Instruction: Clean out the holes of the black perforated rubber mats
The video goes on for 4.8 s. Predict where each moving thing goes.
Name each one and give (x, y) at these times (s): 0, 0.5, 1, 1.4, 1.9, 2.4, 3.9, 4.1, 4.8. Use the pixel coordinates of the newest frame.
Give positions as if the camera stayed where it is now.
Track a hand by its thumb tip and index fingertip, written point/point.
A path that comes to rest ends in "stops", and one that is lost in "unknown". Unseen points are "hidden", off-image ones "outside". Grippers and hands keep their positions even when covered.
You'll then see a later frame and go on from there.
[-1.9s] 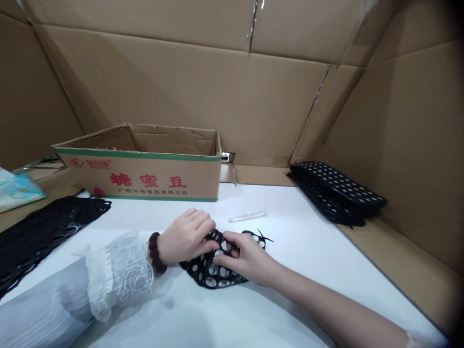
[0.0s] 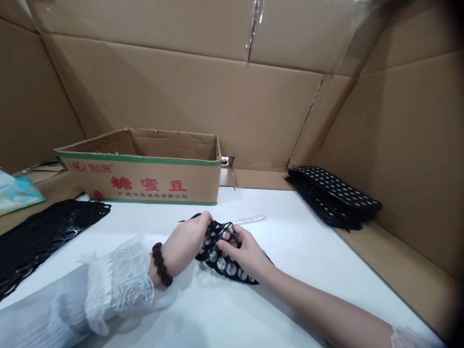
black perforated rubber mat: (226, 253) (225, 253) (227, 253) (221, 254) (228, 256) (231, 266) (228, 265) (229, 266) (234, 261)
left hand: (208, 226)/(213, 228) (222, 241)/(223, 245) (216, 220)/(214, 230) (145, 135)/(148, 144) (178, 151)/(178, 155) (227, 241)/(223, 226) (163, 145)/(165, 143) (178, 153)/(178, 153) (216, 228)/(213, 236)
right hand: (221, 241)/(228, 240) (225, 240)/(232, 240) (224, 238)/(228, 236) (226, 238)/(227, 239) (229, 242)/(229, 238) (227, 245)/(222, 235) (222, 252)/(224, 251) (224, 253)/(225, 258) (226, 240)/(229, 252)

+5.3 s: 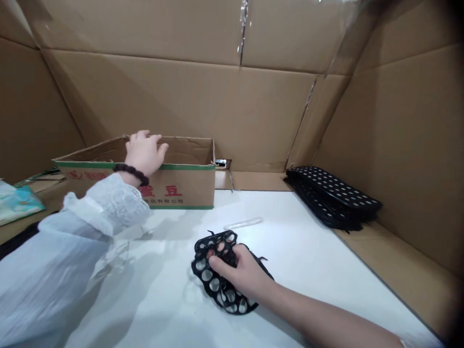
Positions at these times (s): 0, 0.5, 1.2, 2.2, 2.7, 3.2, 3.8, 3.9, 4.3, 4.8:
black perforated rubber mat: (225, 273) (228, 274) (225, 275) (222, 284) (220, 285) (219, 290) (222, 299) (224, 299) (220, 298) (223, 301)
left hand: (171, 141)/(165, 140) (221, 258)/(219, 243) (175, 178)/(178, 186) (219, 256)/(223, 247) (207, 224)/(208, 232) (153, 153)/(155, 158) (213, 257)/(221, 246) (213, 259)/(220, 250) (206, 234)/(206, 244) (159, 149)/(160, 149)
right hand: (214, 257)/(216, 265) (218, 252)/(220, 258) (217, 264)/(221, 267) (217, 247)/(207, 268) (215, 255)/(210, 264) (216, 254)/(205, 246) (210, 260)/(208, 266) (209, 258)/(206, 267) (210, 257)/(210, 263) (213, 263)/(210, 266)

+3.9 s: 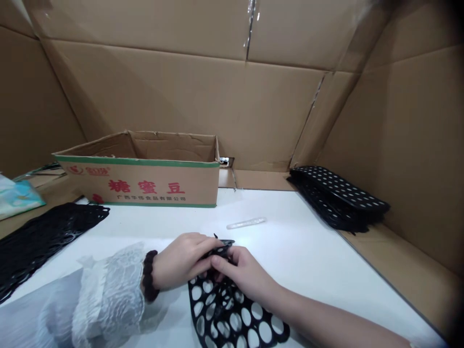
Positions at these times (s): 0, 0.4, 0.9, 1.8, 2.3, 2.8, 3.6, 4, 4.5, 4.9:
left hand: (217, 259)/(224, 249) (210, 233)/(210, 243) (163, 144)/(163, 145) (217, 251)/(221, 244) (219, 246)/(215, 254) (209, 221)/(202, 230) (176, 141)/(171, 145) (226, 252)/(227, 241) (220, 242)/(223, 251) (217, 253)/(224, 246)
right hand: (213, 258)/(210, 267) (215, 256)/(214, 263) (217, 263)/(214, 266) (218, 254)/(219, 259) (217, 258)/(221, 271) (220, 255)/(216, 259) (218, 264)/(214, 256) (220, 255)/(218, 259) (219, 257)/(215, 262) (221, 259)/(216, 263)

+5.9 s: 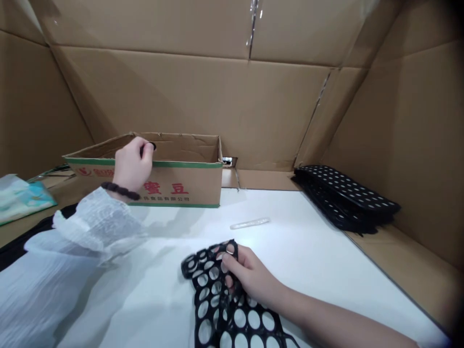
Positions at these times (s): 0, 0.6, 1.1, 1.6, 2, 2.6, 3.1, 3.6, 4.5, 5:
black perforated rubber mat: (225, 302) (227, 288) (214, 291) (214, 290) (218, 286) (223, 282) (218, 295) (221, 292) (219, 280) (216, 291)
left hand: (157, 148)/(158, 151) (216, 226)/(218, 224) (223, 253)/(223, 244) (224, 247)/(230, 242) (219, 225)/(221, 230) (188, 152)/(187, 146) (231, 250)/(240, 239) (227, 230)/(227, 242) (226, 245)/(227, 224) (227, 253)/(240, 241)
right hand: (222, 254)/(219, 262) (236, 234)/(230, 239) (226, 250)/(233, 252) (229, 248)/(233, 243) (229, 248)/(232, 239) (230, 257)/(225, 244) (230, 243)/(227, 255) (231, 241)/(226, 251) (244, 227)/(239, 233) (226, 254)/(223, 258)

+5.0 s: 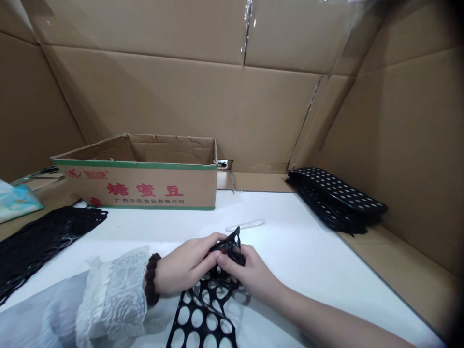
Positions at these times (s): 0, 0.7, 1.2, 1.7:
black perforated rubber mat: (210, 295) (218, 283) (222, 261) (216, 255)
left hand: (222, 255)/(234, 243) (167, 156)/(172, 163) (206, 199)/(208, 197) (201, 252)/(195, 255)
right hand: (220, 256)/(218, 261) (224, 248)/(217, 256) (239, 222)/(240, 229) (258, 211)/(256, 213)

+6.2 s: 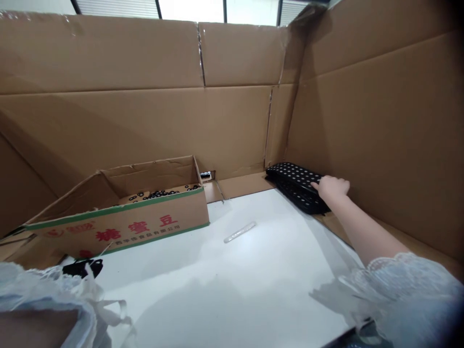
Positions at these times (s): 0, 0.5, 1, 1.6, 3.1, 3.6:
black perforated rubber mat: (299, 179) (299, 178) (285, 162) (256, 235) (265, 274) (261, 273)
translucent white pen-shaped tool: (240, 232) (240, 232) (240, 232) hidden (233, 238) (238, 241)
right hand: (313, 183)/(329, 182) (316, 180)/(325, 177) (302, 156)/(291, 145) (298, 215)/(290, 212) (233, 236)/(235, 238) (226, 248)/(222, 251)

